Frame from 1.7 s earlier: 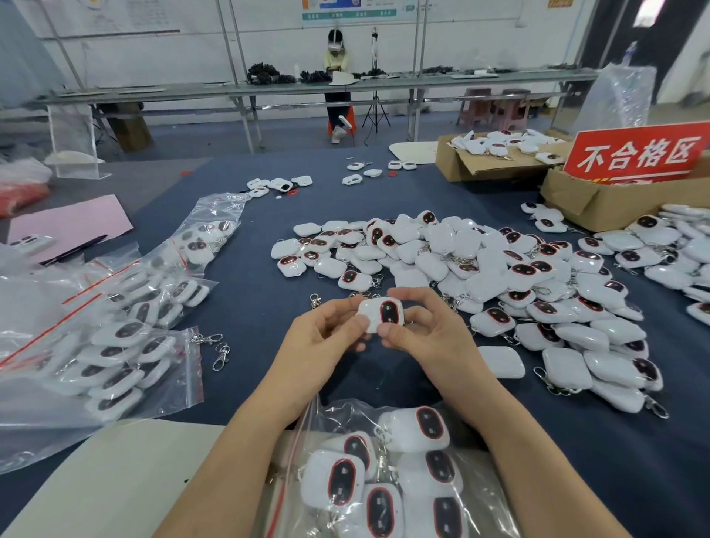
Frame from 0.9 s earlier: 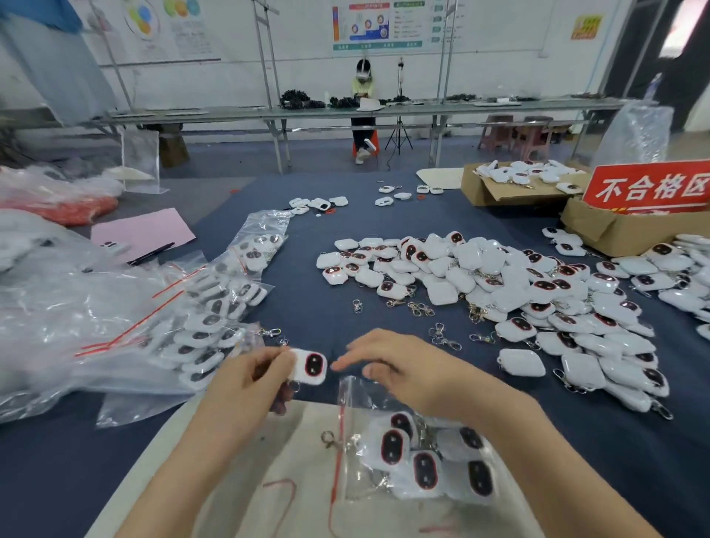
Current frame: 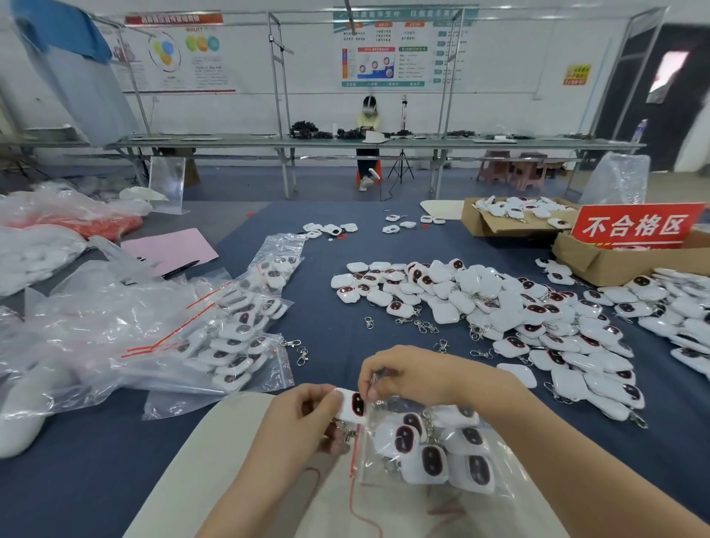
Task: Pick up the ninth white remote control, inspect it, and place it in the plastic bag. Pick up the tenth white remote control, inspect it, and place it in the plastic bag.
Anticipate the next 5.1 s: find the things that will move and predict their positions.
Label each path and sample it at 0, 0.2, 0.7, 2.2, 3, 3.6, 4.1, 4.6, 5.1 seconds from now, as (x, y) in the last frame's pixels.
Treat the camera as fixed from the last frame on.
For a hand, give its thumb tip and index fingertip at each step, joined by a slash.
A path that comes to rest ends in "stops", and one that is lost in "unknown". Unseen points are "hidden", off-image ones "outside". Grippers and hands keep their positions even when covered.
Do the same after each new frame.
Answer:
white remote control keyfob: (351, 406) (380, 407) (404, 410) stops
clear zip bag with red seal: (427, 449) (428, 445) (444, 443) stops
left hand: (336, 396)/(344, 401) (360, 399)/(362, 415) (315, 377)/(335, 364) (426, 339)/(433, 329) (430, 345)/(437, 338) (431, 343)/(439, 337) (438, 353)/(438, 336) (438, 349)/(438, 334) (443, 343)/(445, 333)
right hand: (369, 389)/(361, 398) (363, 386)/(359, 392) (430, 331)/(416, 319) (433, 357)/(443, 307) (438, 348)/(437, 335) (441, 346)/(437, 336) (442, 345)/(438, 334) stops

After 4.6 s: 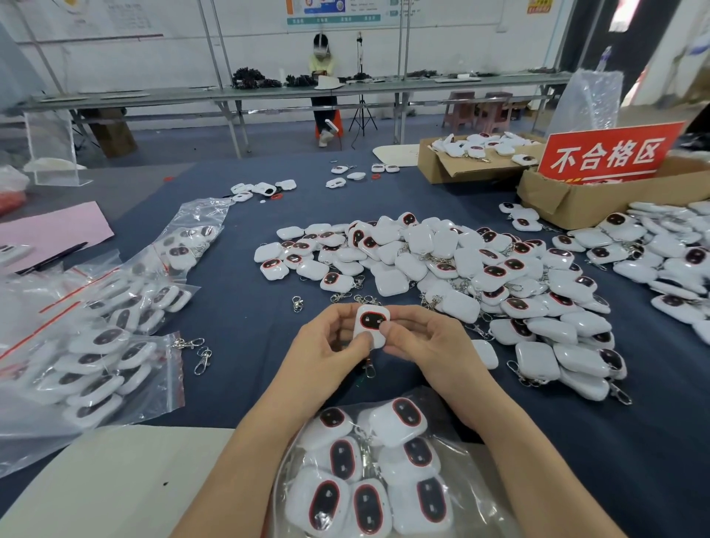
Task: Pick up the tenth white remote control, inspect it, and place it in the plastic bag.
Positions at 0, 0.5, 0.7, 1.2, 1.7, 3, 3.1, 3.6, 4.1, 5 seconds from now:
white remote control keyfob: (372, 325) (380, 325) (379, 325) (371, 323) (374, 327) (377, 328) (376, 331) (375, 331) (380, 317) (225, 426)
left hand: (374, 334)/(374, 314) (379, 327)/(381, 314) (377, 331)/(378, 319) (373, 329)/(376, 305) (373, 331)/(373, 325) (372, 333)/(373, 298) (372, 325)/(375, 309) (368, 321)/(373, 313) (353, 314)/(373, 302) (205, 420)/(222, 414)
right hand: (382, 326)/(377, 313) (382, 329)/(377, 317) (382, 333)/(376, 321) (379, 328)/(378, 303) (383, 334)/(387, 323) (382, 322)/(388, 304) (379, 323)/(384, 309) (377, 324)/(381, 313) (386, 323)/(388, 295) (326, 381)/(250, 396)

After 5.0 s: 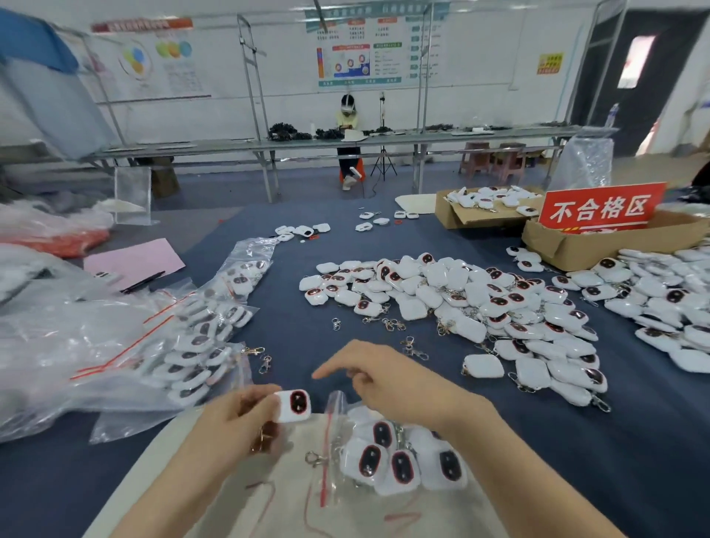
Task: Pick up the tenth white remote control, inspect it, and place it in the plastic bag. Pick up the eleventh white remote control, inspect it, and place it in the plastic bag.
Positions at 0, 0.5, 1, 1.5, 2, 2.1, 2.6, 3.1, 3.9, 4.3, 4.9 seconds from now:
white remote control keyfob: (292, 405) (311, 430) (316, 423) (331, 424) (341, 421) (352, 422) (371, 427) stops
white remote control keyfob: (468, 328) (468, 328) (468, 328) (468, 328) (468, 328) (468, 328) (468, 328) (468, 328) (453, 321) (453, 325) (394, 335)
left hand: (275, 401)/(287, 398) (300, 426)/(312, 421) (303, 420)/(310, 414) (312, 411)/(320, 413) (319, 396)/(320, 428) (341, 402)/(334, 440) (334, 408)/(334, 428) (328, 410)/(331, 424) (319, 329)/(330, 323) (323, 326)/(333, 319) (383, 327)/(387, 322)
right hand: (365, 375)/(312, 381) (352, 391)/(324, 414) (338, 394)/(326, 409) (360, 352)/(339, 350) (416, 362)/(388, 362) (420, 364)/(392, 365) (436, 359)/(411, 356) (449, 354)/(423, 350) (450, 334)/(459, 310) (446, 330)/(456, 305) (390, 341)/(389, 317)

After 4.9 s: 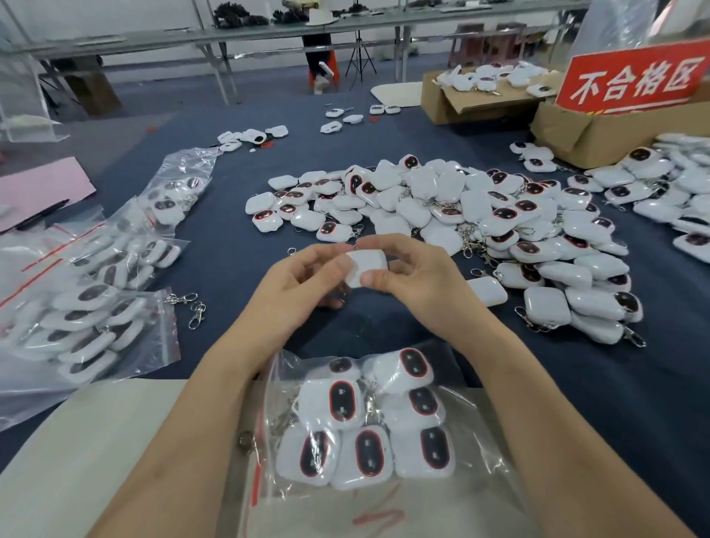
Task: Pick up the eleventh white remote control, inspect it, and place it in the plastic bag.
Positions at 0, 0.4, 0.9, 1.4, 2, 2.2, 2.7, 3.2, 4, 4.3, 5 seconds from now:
white remote control keyfob: (365, 267) (349, 267) (357, 271) (352, 273) (356, 269) (355, 261) (354, 260) (354, 265) (357, 258) (360, 263) (353, 270)
left hand: (347, 258)/(356, 250) (352, 277)/(350, 260) (351, 266)/(355, 256) (348, 269)/(353, 265) (354, 270)/(359, 255) (357, 273)/(360, 244) (350, 269)/(354, 252) (352, 274)/(352, 258) (339, 255)/(348, 252) (344, 261)/(353, 256) (335, 275)/(348, 244)
right hand: (360, 275)/(357, 242) (372, 249)/(362, 257) (364, 272)/(355, 244) (359, 269)/(348, 250) (363, 265)/(353, 249) (366, 261)/(360, 244) (363, 261)/(359, 246) (359, 269)/(356, 259) (358, 266)/(354, 247) (358, 272)/(356, 256) (364, 272)/(359, 252)

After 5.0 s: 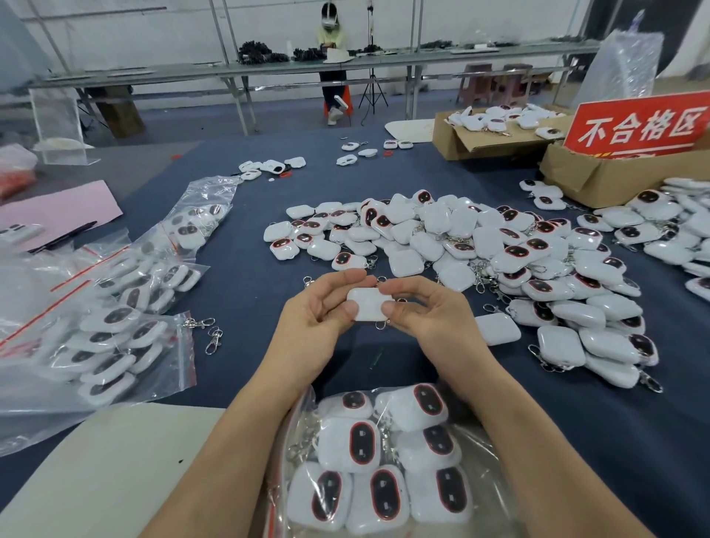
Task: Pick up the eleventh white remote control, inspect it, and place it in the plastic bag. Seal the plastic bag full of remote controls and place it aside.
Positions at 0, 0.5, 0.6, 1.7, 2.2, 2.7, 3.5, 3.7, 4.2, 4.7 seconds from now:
white remote control keyfob: (349, 444) (349, 444) (349, 444) (356, 459) hidden hidden hidden hidden hidden hidden
white remote control keyfob: (369, 304) (327, 261) (247, 271) (297, 447) hidden hidden hidden hidden hidden hidden
clear zip bag with red seal: (380, 461) (380, 461) (380, 461) (369, 464) (339, 414) (329, 401) (362, 423) (357, 399) (356, 326) (350, 323)
left hand: (351, 307)/(365, 278) (301, 248)/(317, 240) (226, 243)/(247, 236) (255, 443)/(267, 389) (226, 383)/(221, 356) (256, 302)/(280, 325) (282, 323)/(308, 339) (270, 291)/(300, 310) (294, 244)/(312, 260) (291, 241)/(306, 255)
right hand: (379, 305)/(376, 286) (360, 274)/(357, 242) (347, 283)/(328, 261) (294, 368)/(272, 395) (326, 298)/(295, 317) (437, 264)/(407, 264) (413, 318)/(385, 322) (405, 290)/(379, 296) (391, 236)/(371, 243) (398, 234)/(381, 242)

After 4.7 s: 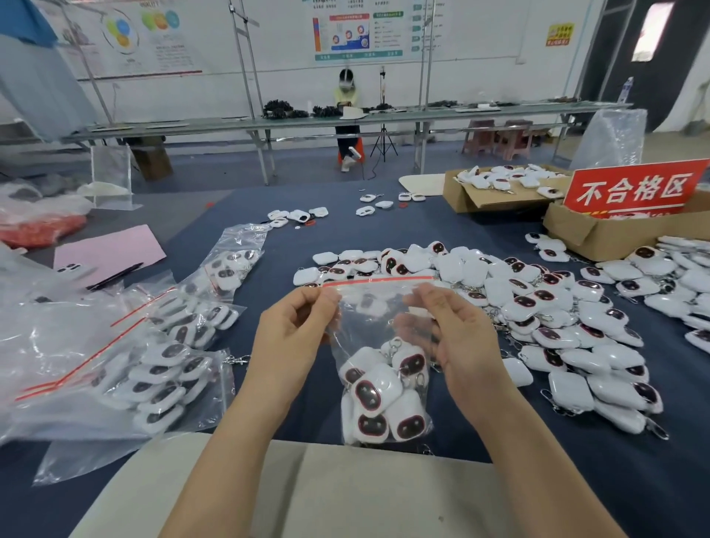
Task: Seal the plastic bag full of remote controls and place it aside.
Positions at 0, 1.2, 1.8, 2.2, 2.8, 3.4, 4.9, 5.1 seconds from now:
left hand: (331, 291)/(344, 304) (368, 300)/(371, 309) (373, 301)/(374, 308) (369, 302)/(370, 314) (371, 302)/(372, 311) (359, 300)/(360, 309) (367, 297)/(366, 306) (384, 296)/(380, 312)
right hand: (423, 288)/(407, 294) (390, 294)/(380, 300) (383, 300)/(373, 302) (387, 293)/(376, 302) (378, 301)/(368, 301) (384, 297)/(379, 312) (392, 283)/(376, 291) (398, 276)/(389, 289)

